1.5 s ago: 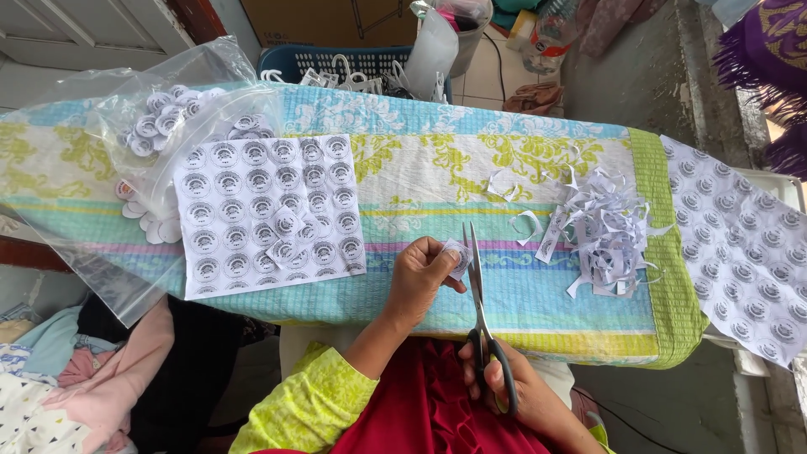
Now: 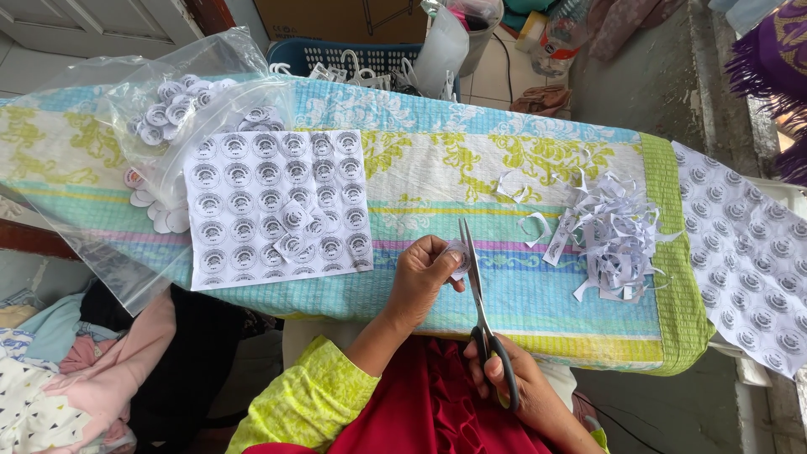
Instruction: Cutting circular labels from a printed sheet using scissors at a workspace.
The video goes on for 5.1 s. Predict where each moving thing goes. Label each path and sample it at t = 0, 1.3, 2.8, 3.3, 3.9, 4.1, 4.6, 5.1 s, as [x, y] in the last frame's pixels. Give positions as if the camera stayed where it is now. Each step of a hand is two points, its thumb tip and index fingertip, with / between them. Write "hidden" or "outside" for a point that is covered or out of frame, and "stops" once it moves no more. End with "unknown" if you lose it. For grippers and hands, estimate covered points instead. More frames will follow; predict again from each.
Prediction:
small printed circular label: [456, 260] [452, 257] [440, 254] [439, 252] [450, 256] [453, 258] [448, 256] [447, 254]
left hand: [457, 254]/[454, 261] [453, 252]/[447, 260] [442, 245]/[441, 253] [442, 244]/[440, 254] [459, 260]/[458, 266] [463, 264]/[462, 269] [459, 260]/[458, 267] [457, 260]/[455, 267]

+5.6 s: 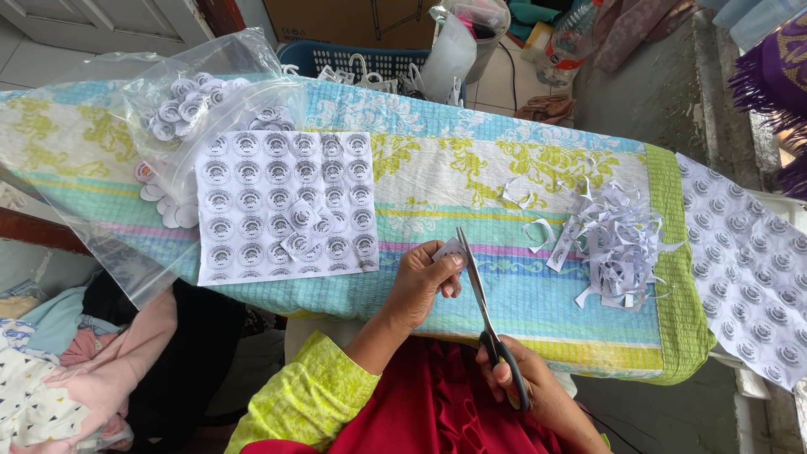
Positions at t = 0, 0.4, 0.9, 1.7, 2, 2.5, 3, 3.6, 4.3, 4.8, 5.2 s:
small printed circular label: [450, 253] [449, 252] [448, 251] [445, 247] [446, 246] [462, 265] [460, 263] [460, 262] [459, 259] stops
left hand: [459, 260]/[456, 267] [457, 258]/[453, 266] [456, 256]/[449, 265] [451, 252]/[449, 260] [453, 252]/[451, 258] [473, 276]/[464, 282] [471, 271]/[466, 279] [469, 270]/[465, 278] [465, 267]/[466, 275] [464, 265]/[461, 272] [460, 262]/[456, 272]

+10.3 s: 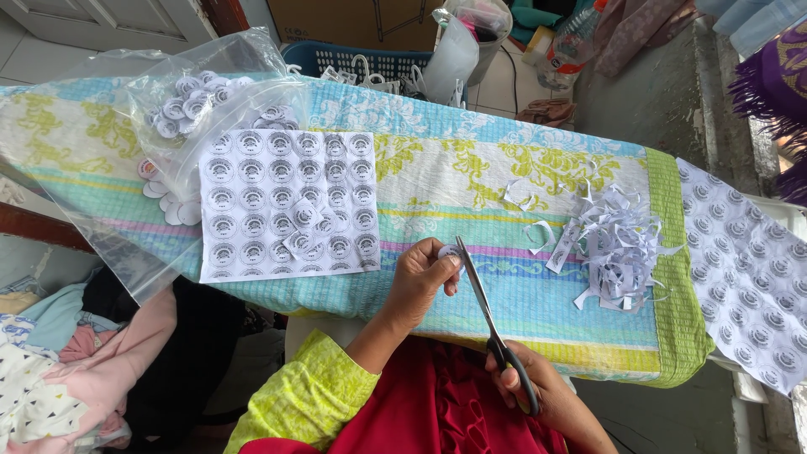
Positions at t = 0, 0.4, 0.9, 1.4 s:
black-handled scissors: [493, 330] [494, 330] [494, 329] [530, 311]
small printed circular label: [450, 256] [450, 256] [449, 254] [430, 243]
left hand: [457, 259]/[448, 267] [456, 260]/[447, 268] [455, 258]/[446, 266] [434, 246]/[432, 254]
right hand: [505, 370]/[489, 373] [506, 370]/[493, 373] [504, 368]/[492, 373] [523, 348]/[516, 348]

